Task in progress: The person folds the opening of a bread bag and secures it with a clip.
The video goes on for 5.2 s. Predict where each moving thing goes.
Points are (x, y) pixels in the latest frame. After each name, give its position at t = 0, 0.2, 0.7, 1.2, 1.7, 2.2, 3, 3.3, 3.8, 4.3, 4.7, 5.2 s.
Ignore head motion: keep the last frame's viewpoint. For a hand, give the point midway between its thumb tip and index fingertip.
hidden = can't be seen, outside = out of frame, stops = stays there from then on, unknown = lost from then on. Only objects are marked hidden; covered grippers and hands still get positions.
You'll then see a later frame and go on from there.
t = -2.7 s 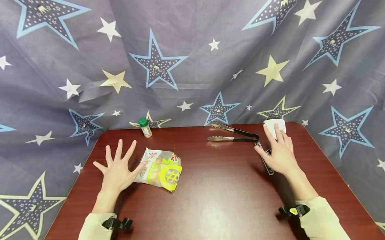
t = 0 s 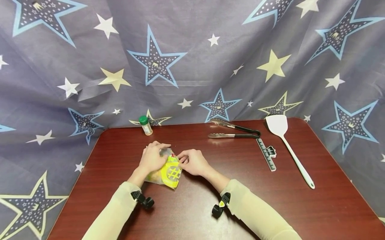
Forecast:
piano-key patterned bag clip: (267, 155) (267, 155) (267, 155) (267, 155) (267, 155) (267, 155) (267, 155) (267, 155) (267, 155) (266, 154) (266, 156) (275, 153)
left hand: (165, 150) (163, 150) (162, 150) (162, 155) stops
right hand: (174, 161) (175, 162) (175, 163) (177, 164) (173, 163) (173, 163) (202, 139) (229, 132) (256, 136) (264, 147) (267, 153) (271, 146)

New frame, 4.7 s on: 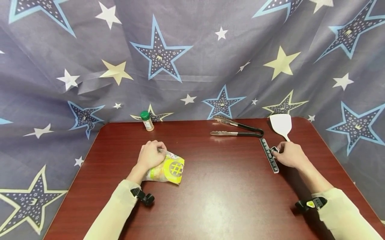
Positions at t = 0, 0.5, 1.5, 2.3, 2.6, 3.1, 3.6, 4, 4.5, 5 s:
piano-key patterned bag clip: (270, 155) (280, 153) (249, 142) (221, 145) (214, 147) (203, 152) (201, 159) (200, 161) (198, 163) (198, 164)
right hand: (270, 153) (275, 145) (242, 135) (215, 139) (208, 140) (197, 145) (194, 152) (193, 153) stops

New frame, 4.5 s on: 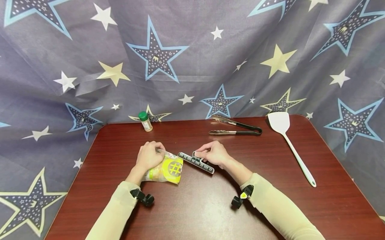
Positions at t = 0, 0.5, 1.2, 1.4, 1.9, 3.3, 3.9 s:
piano-key patterned bag clip: (197, 162) (196, 163) (192, 164) (191, 164) (191, 164) (189, 164) (186, 162)
left hand: (161, 152) (161, 152) (161, 152) (161, 152) (158, 152) (162, 166) (162, 166)
right hand: (191, 154) (190, 155) (187, 156) (186, 155) (186, 156) (184, 156) (181, 154)

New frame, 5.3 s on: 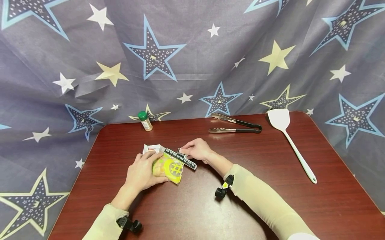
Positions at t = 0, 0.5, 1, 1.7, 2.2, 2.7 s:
piano-key patterned bag clip: (180, 158) (179, 157) (178, 156) (176, 155) (175, 155) (173, 153)
right hand: (176, 150) (175, 150) (173, 149) (171, 148) (170, 147) (168, 146)

